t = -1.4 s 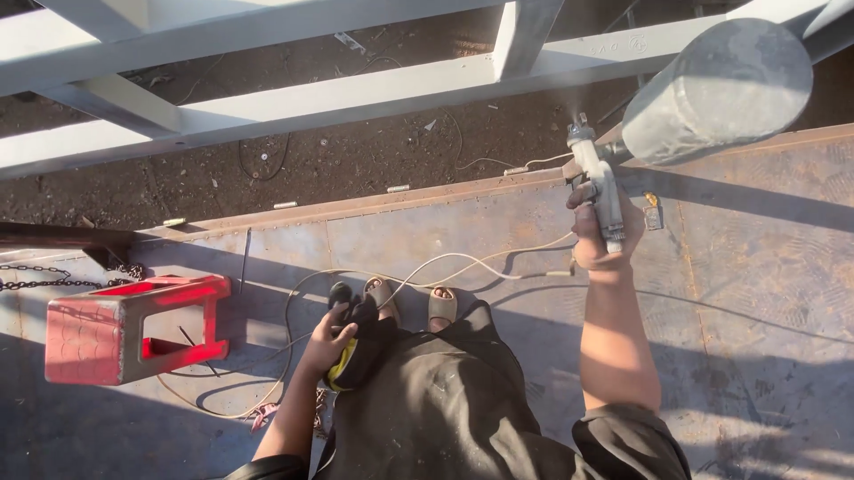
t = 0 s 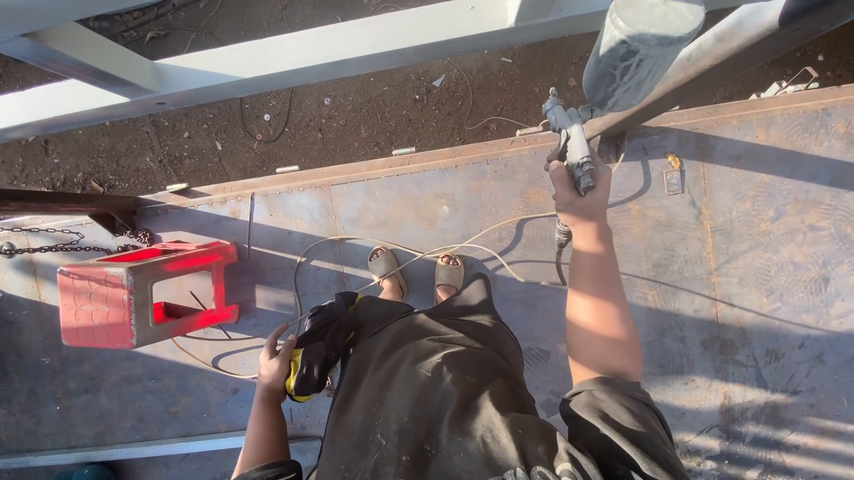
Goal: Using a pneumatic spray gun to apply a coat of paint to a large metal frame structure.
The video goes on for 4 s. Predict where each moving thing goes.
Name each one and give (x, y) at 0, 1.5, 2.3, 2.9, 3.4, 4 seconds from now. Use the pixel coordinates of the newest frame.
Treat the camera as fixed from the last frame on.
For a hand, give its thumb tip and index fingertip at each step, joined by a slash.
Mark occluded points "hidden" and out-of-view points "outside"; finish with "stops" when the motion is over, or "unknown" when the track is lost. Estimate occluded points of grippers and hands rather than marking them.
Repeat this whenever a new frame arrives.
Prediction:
grey pneumatic spray gun with paint cup: (578, 140) (154, 196) (88, 197) (263, 233) (218, 214) (190, 215)
black and yellow gloves: (320, 347) (148, 386) (162, 373) (180, 414) (170, 425) (168, 337)
thin beige air hose: (474, 245) (108, 238) (70, 270) (227, 271) (168, 293) (160, 278)
left hand: (293, 338)/(289, 326) (138, 374)/(147, 363) (140, 371)/(149, 363) (160, 409)/(170, 402) (150, 421)/(163, 419) (127, 335)/(154, 317)
right hand: (555, 161)/(554, 153) (144, 216)/(157, 222) (77, 217)/(96, 213) (256, 254)/(256, 249) (203, 231)/(217, 219) (188, 231)/(188, 197)

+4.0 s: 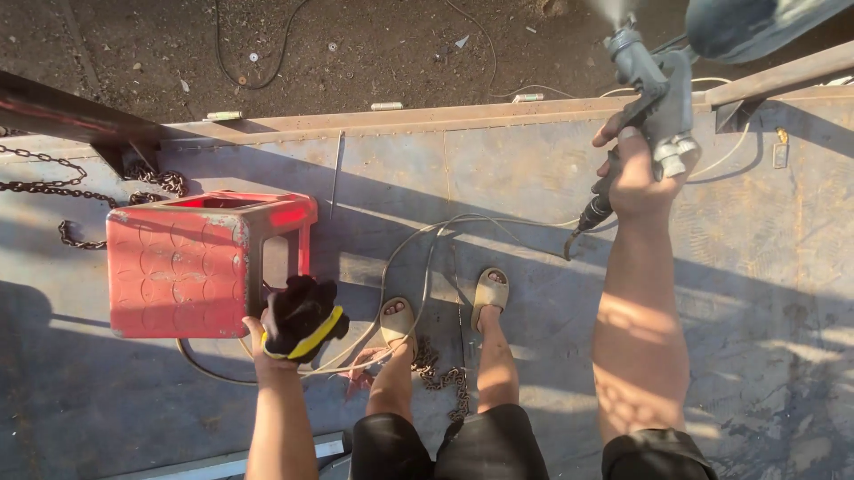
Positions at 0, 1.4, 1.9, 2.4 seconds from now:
grey pneumatic spray gun with paint cup: (663, 100) (695, 230) outside outside
red plastic stool: (207, 264) (311, 239) (520, 164) (556, 176)
black and yellow gloves: (302, 320) (357, 309) (532, 246) (621, 358)
thin beige air hose: (474, 219) (513, 222) (689, 305) (850, 382)
left hand: (246, 318)/(277, 292) (325, 293)/(342, 287) (521, 204)/(520, 217) (647, 418)/(627, 383)
right hand: (630, 131)/(659, 70) (663, 248)/(674, 216) unknown

